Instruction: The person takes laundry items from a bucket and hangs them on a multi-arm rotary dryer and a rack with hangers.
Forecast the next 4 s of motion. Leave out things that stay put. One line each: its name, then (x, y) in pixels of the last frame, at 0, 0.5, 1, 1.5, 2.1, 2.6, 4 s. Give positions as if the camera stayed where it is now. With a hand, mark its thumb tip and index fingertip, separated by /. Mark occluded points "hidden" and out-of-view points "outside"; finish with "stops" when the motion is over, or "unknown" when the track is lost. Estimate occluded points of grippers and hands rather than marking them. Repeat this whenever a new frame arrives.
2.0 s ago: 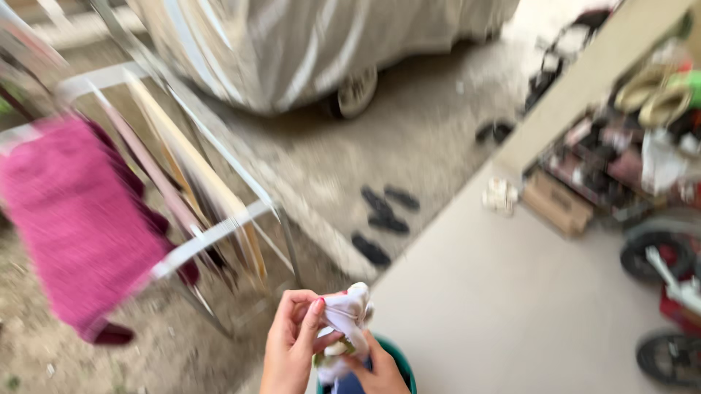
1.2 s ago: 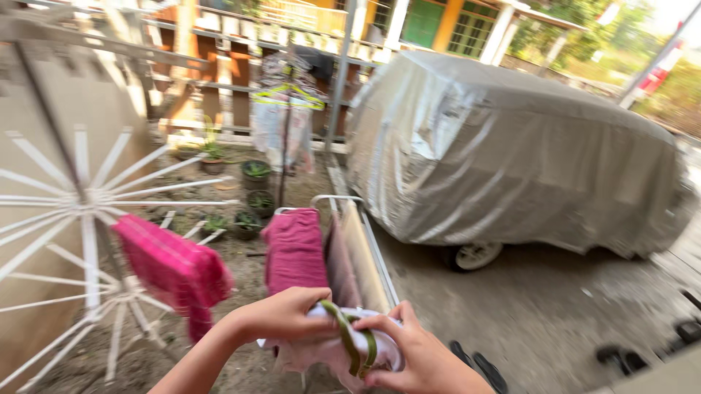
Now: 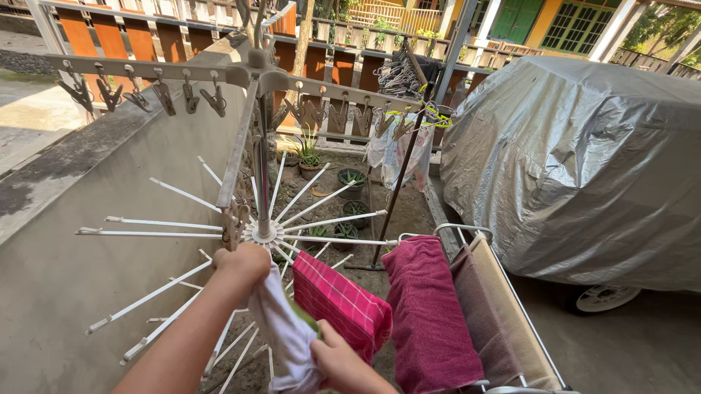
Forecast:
white garment with green trim: (287, 334) (354, 336) (358, 304) (287, 323) (288, 324) (311, 321) hidden
left hand: (253, 283)/(257, 271) (307, 268)/(322, 260) (302, 205)/(310, 216) (286, 233)/(293, 226) (313, 316)/(311, 304) (318, 333)/(331, 320) outside
right hand: (310, 346)/(303, 333) (405, 334)/(397, 318) (383, 325)/(377, 307) (320, 321)/(327, 310) (322, 345)/(334, 334) (346, 367)/(346, 362) outside

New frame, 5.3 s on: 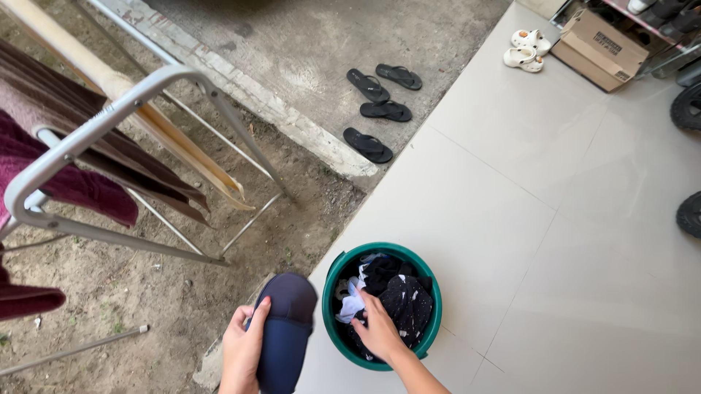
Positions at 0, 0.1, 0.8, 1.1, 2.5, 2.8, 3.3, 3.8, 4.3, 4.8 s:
small white tank top: (350, 301) (352, 296) (520, 321) (516, 293) hidden hidden hidden hidden hidden hidden
navy blue bra: (285, 328) (289, 326) (394, 325) hidden hidden hidden hidden hidden hidden (420, 323)
left hand: (265, 302)/(261, 319) (264, 299)/(261, 316) (386, 313)/(385, 311) (395, 309)/(406, 263) unknown
right hand: (352, 319)/(353, 297) (345, 313)/(359, 288) (591, 298)/(578, 283) (699, 217)/(682, 186) unknown

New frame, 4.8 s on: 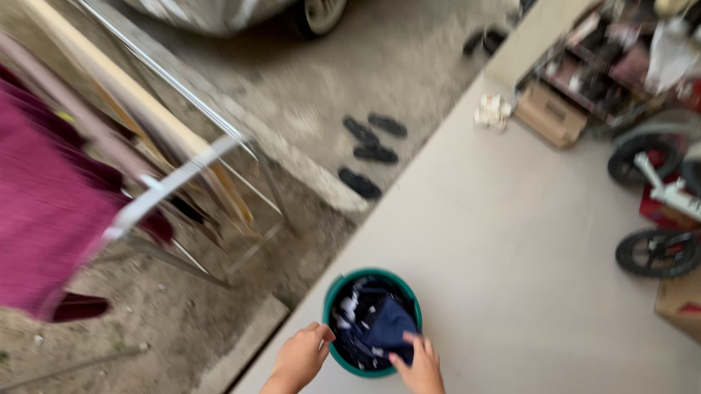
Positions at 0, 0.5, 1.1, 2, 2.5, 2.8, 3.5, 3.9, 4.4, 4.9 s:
navy blue bra: (389, 331) (377, 338) (323, 390) (341, 379) outside outside outside outside outside outside
black garment with white pattern: (359, 334) (347, 343) (335, 351) (339, 338) (333, 360) (318, 368) hidden hidden hidden hidden
plain black garment: (372, 295) (372, 295) (372, 295) (401, 306) (379, 356) (361, 353) (330, 363) (345, 321) (340, 334) (339, 319)
brown underwear: hidden hidden hidden (407, 355) (407, 355) (407, 355) (414, 338) (356, 346) (337, 377) (347, 346)
pale lavender garment: hidden hidden (383, 336) (437, 365) outside (415, 393) (432, 368) (399, 358) (401, 373) (402, 381)
left hand: (327, 342)/(329, 340) (375, 345)/(368, 348) (284, 367)/(293, 367) (306, 358)/(314, 359) (365, 375)/(344, 383) (326, 385)/(325, 385) outside (346, 358)/(344, 370) (317, 393)/outside (343, 357)/(331, 362)
right hand: (391, 356)/(405, 331) (372, 348)/(376, 341) (381, 333)/(390, 330) (408, 327)/(422, 304) outside (421, 363)/(423, 359) (432, 342)/(442, 340) (363, 388)/(373, 381) (389, 325)/(406, 319) outside

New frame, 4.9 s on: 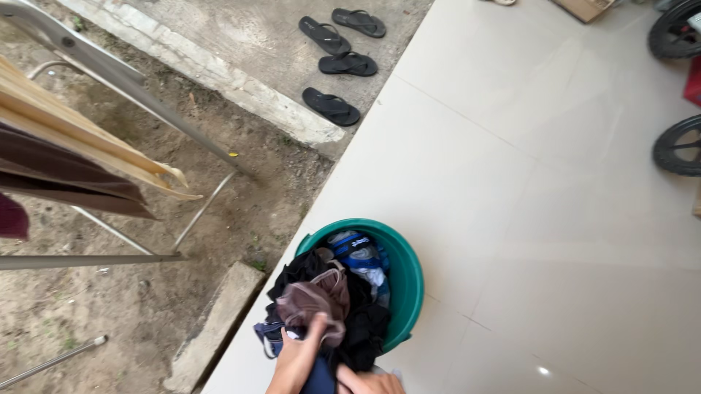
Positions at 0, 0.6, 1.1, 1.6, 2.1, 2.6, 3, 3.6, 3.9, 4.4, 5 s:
navy blue bra: (318, 374) (326, 369) (320, 367) (230, 340) (230, 340) (230, 340) (230, 340) (230, 340) (230, 340) (404, 331) (395, 276)
black garment with white pattern: hidden (277, 312) (277, 310) (255, 324) stops
plain black garment: (301, 274) (298, 276) (295, 282) (273, 332) stops
brown underwear: (314, 303) (327, 291) (326, 289) (325, 292) (324, 296) (322, 301) stops
teal blue garment: hidden hidden (415, 278) (354, 270) (365, 291) (342, 264) stops
white printed garment: hidden hidden (421, 309) (341, 339) (289, 339) (282, 352) (282, 352) (282, 352) (282, 352) (282, 352) (316, 332)
pale lavender garment: (388, 328) (390, 335) (403, 377) (412, 364) (420, 352) (365, 358) (203, 340) (203, 372) (261, 367) (284, 350) (313, 305)
left hand: (312, 315)/(301, 315) (324, 312)/(280, 305) (323, 315)/(278, 311) (323, 287)/(344, 278) (243, 293)/(270, 285) (368, 343)/(358, 316) (198, 337)/(234, 324) (207, 365)/(223, 356) (253, 361)/(274, 360) (296, 359)/(272, 349) (323, 311)/(304, 303)
right hand: (338, 392)/(338, 382) (368, 278)/(383, 280) (474, 339)/(459, 306) (362, 383)/(363, 360) (431, 302)/(431, 308) (360, 339)/(360, 313) (290, 384)/(289, 368) (272, 348)/(276, 341) (283, 350)/(280, 348) (429, 329)/(435, 309) (330, 303)/(334, 291)

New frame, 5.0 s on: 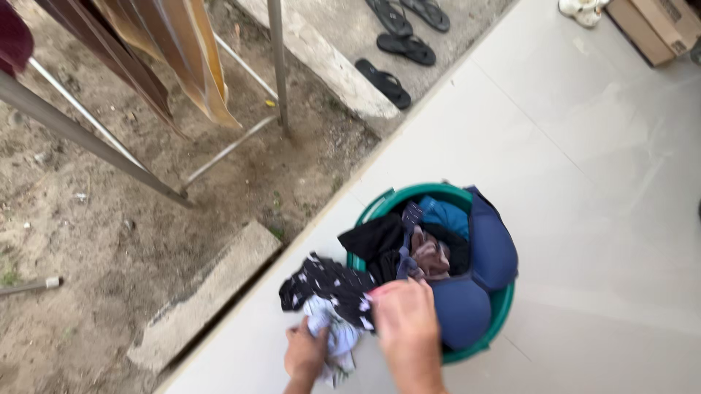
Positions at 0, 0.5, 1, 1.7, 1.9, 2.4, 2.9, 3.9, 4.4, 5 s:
white printed garment: (337, 341) (294, 373) hidden hidden hidden hidden hidden hidden hidden hidden
pale lavender garment: (317, 317) (242, 358) hidden hidden hidden hidden hidden hidden hidden hidden
left hand: (328, 327)/(305, 315) (255, 368)/(260, 353) unknown
right hand: (373, 299)/(383, 284) (393, 357)/(385, 329) unknown

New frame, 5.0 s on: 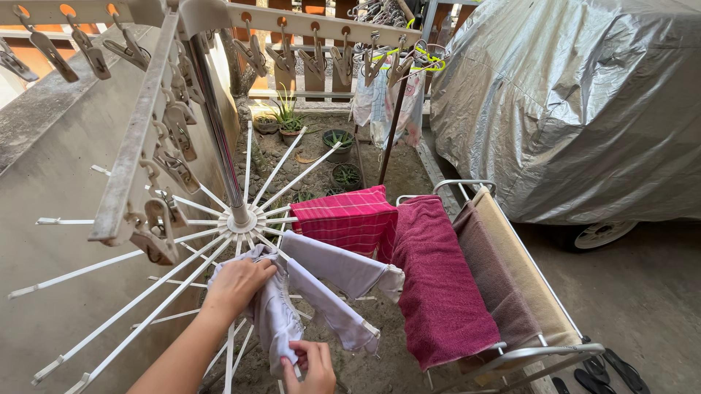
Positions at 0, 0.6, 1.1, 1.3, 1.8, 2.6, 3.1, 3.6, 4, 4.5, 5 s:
white printed garment: (277, 315) (286, 319) (276, 321) (270, 358) stops
pale lavender garment: (225, 274) (225, 279) (209, 333) (194, 335) (201, 295) (221, 315) (230, 278) (230, 310) (253, 320) (251, 328) (257, 329)
left hand: (253, 277)/(263, 273) (259, 289)/(269, 276) (245, 291)/(251, 278) (213, 284)/(218, 273) (160, 260)/(177, 255) (204, 274)/(221, 271) (139, 243)/(147, 240) (164, 320)/(195, 303) (236, 344)/(226, 348) (237, 353)/(221, 359) (241, 362)/(244, 351)
right hand: (286, 362)/(293, 349) (319, 387)/(334, 344) (318, 378)/(325, 373) (329, 380)/(337, 357) (264, 313)/(268, 296) (246, 298)/(231, 295) (257, 248)/(250, 233) (211, 275)/(215, 257) (245, 292)/(247, 281) (242, 298)/(256, 281) (265, 311)/(261, 287)

